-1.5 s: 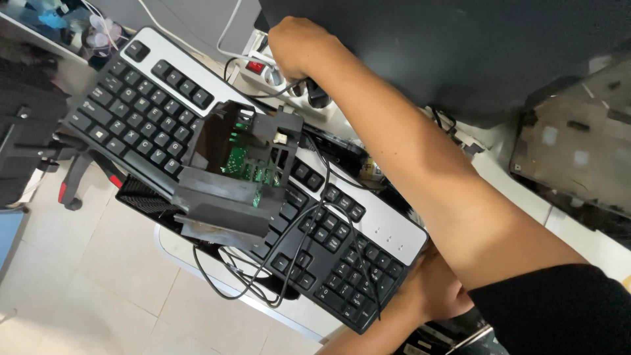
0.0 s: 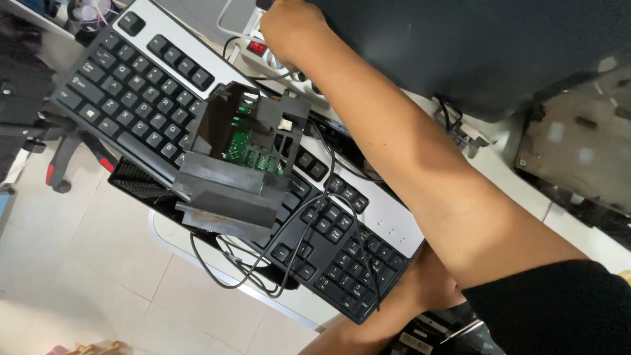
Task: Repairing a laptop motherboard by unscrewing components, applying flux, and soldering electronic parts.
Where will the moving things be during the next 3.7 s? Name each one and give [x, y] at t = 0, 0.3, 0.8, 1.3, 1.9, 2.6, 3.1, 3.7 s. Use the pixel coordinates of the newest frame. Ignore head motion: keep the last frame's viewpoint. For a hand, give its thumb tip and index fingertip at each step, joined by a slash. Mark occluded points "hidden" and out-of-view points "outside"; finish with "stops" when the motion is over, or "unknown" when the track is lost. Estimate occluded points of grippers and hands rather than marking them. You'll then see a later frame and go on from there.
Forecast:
blue-handled soldering iron: [469, 327] [469, 327] [469, 327] [469, 327] [547, 344] outside outside [570, 153]
left hand: [464, 275]/[449, 278] [479, 268]/[488, 258] [478, 265]/[476, 253] [487, 269]/[473, 255] [477, 251]/[491, 238] [475, 257]/[489, 239] [484, 262]/[496, 246] [476, 263]/[451, 267]
right hand: [304, 55]/[289, 51] [303, 56]/[288, 49] [303, 56]/[300, 55] [292, 32]/[313, 35] [568, 327]/[549, 312] outside outside [567, 135]/[558, 121]

